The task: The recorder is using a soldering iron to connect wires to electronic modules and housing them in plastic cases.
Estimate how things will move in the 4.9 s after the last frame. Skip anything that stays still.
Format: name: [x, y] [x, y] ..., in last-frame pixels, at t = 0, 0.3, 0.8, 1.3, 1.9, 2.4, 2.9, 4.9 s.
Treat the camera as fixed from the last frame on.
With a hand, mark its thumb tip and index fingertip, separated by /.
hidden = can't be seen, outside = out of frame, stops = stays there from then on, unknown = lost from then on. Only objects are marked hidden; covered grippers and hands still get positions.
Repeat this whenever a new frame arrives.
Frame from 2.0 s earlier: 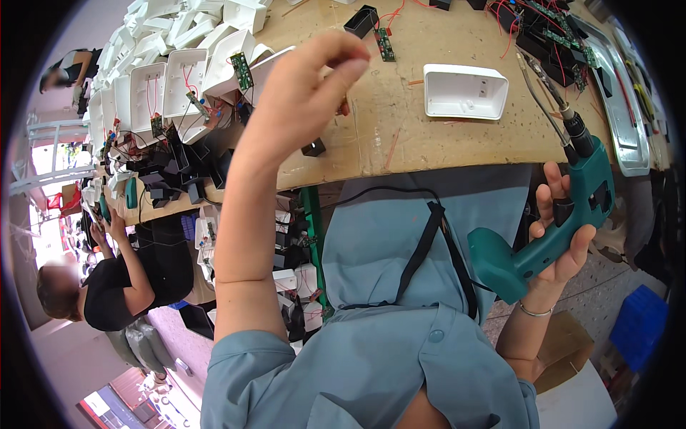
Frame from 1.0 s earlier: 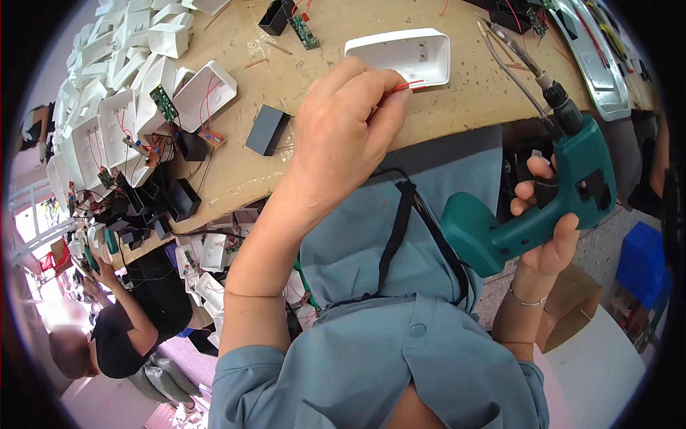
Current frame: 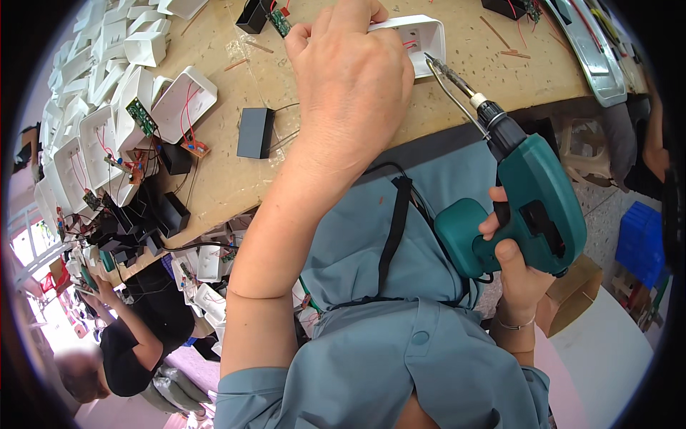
teal soldering gun: [534, 198] [535, 187] [536, 175] [537, 168] [539, 165] [544, 168] [540, 166] [580, 141]
left hand: [412, 45]/[406, 40] [407, 36]/[399, 33] [416, 34]/[405, 32] [419, 29]/[411, 28] [413, 26]/[406, 24] [404, 40]/[396, 41] [404, 27]/[398, 27] [388, 68]/[377, 63]
right hand: [502, 243]/[516, 183] [494, 230]/[518, 174] [493, 220]/[517, 169] [500, 210]/[521, 162] [501, 212]/[525, 160] [504, 217]/[530, 162] [501, 212]/[520, 169] [594, 193]/[548, 114]

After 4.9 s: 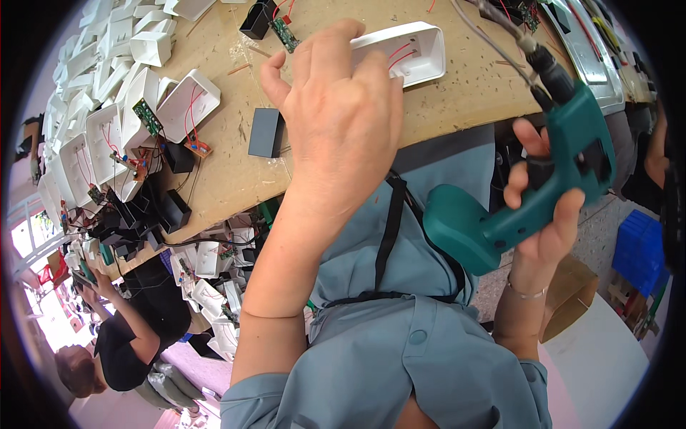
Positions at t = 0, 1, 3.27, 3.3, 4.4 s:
teal soldering gun: [570, 150] [508, 93] [532, 168] stops
circuit module with red wires and black box: [266, 133] [290, 128] stops
left hand: [385, 78]/[375, 73] [405, 89]/[413, 72] [392, 54]/[394, 53] stops
right hand: [581, 201]/[540, 124] [538, 91]/[477, 58] [500, 205]/[513, 157] [500, 205]/[513, 157] [496, 211]/[517, 156]

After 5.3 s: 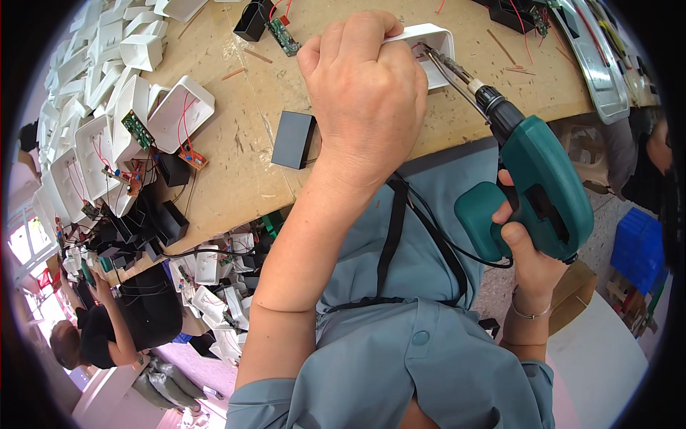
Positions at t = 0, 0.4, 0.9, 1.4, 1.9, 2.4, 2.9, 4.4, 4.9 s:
teal soldering gun: [543, 184] [546, 196] [550, 192] [548, 184] [553, 184] [556, 196] [574, 214] [580, 175] [583, 180]
white plastic case: [421, 56] [423, 55] [421, 55] [421, 56] [422, 56] [423, 55] [418, 54] hidden [41, 161]
circuit module with red wires and black box: [293, 139] [293, 138] [291, 140] [293, 139] [293, 139] [293, 138] [292, 138] [67, 257] [103, 215]
left hand: [400, 56]/[400, 53] [405, 67]/[402, 56] [423, 49]/[409, 45] [421, 49]/[410, 47] [424, 49]/[412, 43] [422, 54]/[410, 49] [409, 64]/[401, 58] [27, 195]/[28, 198] [58, 144]/[35, 163]
right hand: [502, 227]/[526, 167] [509, 240]/[533, 175] [518, 235]/[536, 175] [508, 228]/[534, 177] [509, 231]/[535, 182] [521, 241]/[540, 178] [549, 262]/[564, 183] [569, 208]/[563, 155] [569, 211]/[563, 155]

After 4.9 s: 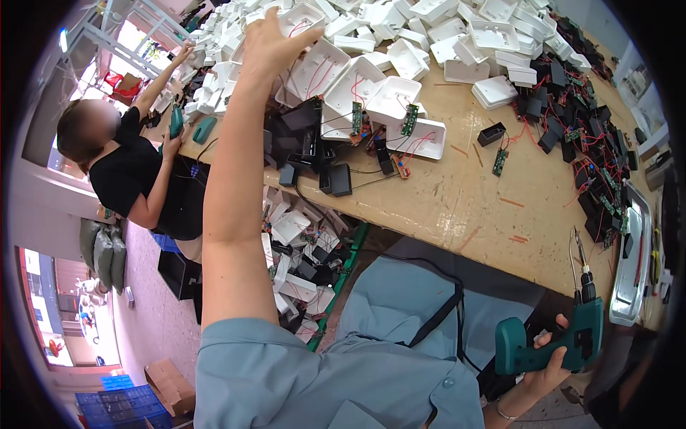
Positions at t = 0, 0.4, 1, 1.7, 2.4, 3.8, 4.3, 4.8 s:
white plastic case: hidden hidden [481, 15] [540, 231] stops
circuit module with red wires and black box: [491, 134] [491, 134] [491, 134] [491, 134] [481, 154] [484, 167] [469, 165] [439, 176]
left hand: [315, 32]/[271, 11] [304, 27]/[261, 10] [497, 26]/[498, 17] [540, 220]/[546, 212] [498, 140]/[491, 132] [487, 132]/[491, 125] [484, 97]/[491, 95] [513, 214]/[521, 211]

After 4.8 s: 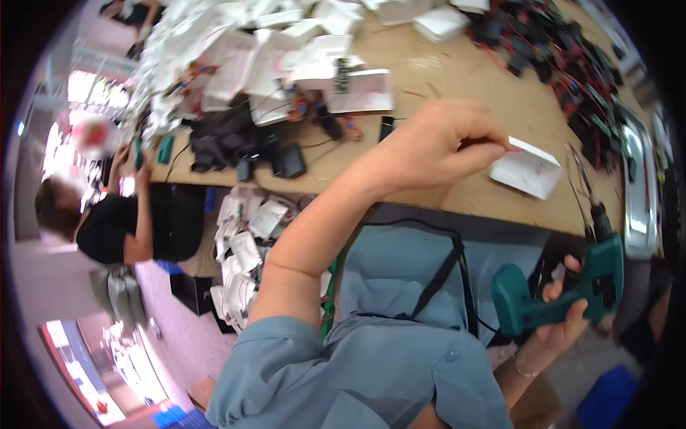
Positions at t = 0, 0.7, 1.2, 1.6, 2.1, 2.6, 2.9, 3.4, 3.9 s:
teal soldering gun: [598, 279] [573, 230] [570, 228] [586, 256] [601, 289] [590, 309] [581, 315] [564, 307] [564, 295]
white plastic case: [526, 168] [526, 168] [526, 168] [526, 168] [526, 168] [526, 168] [526, 168] [539, 171] [541, 171]
circuit module with red wires and black box: [388, 129] [440, 152] [436, 149] [435, 150] [443, 153] [445, 154] [446, 157] [457, 160] [454, 159]
left hand: [491, 154]/[500, 148] [513, 200]/[523, 198] [511, 203]/[517, 197] [508, 197]/[516, 201] [513, 191]/[522, 187] [516, 196]/[525, 192] [518, 194]/[524, 190] [543, 179]/[545, 173] [545, 172]/[543, 169]
right hand: [582, 306]/[586, 258] [584, 256]/[557, 198] [580, 249]/[552, 200] unknown

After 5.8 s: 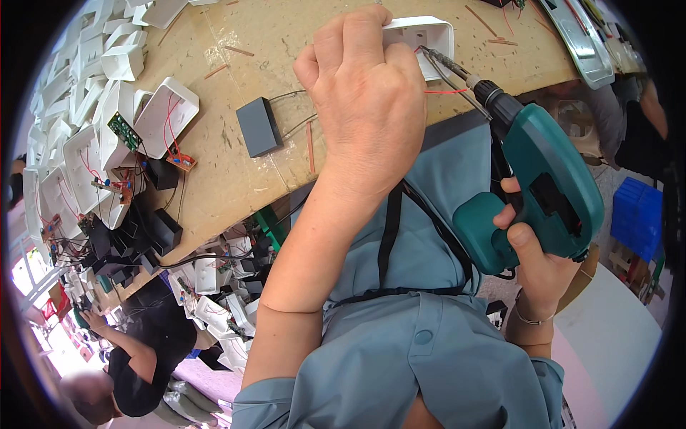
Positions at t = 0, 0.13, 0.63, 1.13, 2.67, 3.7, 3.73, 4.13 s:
teal soldering gun: [550, 177] [552, 179] [556, 185] [590, 224] [575, 223] [548, 187] [547, 185] [545, 173]
left hand: [407, 50]/[404, 46] [420, 44]/[414, 40] [410, 68]/[405, 60] [414, 60]/[405, 49] [413, 68]/[417, 75] [411, 45]/[407, 36] [410, 41]/[407, 39] [422, 20]/[422, 30]
right hand: [511, 226]/[535, 169] [513, 229]/[538, 168] [512, 235]/[540, 175] [559, 264]/[572, 194] [544, 266]/[553, 198] [511, 228]/[525, 169] [509, 226]/[524, 168] [507, 218]/[524, 164]

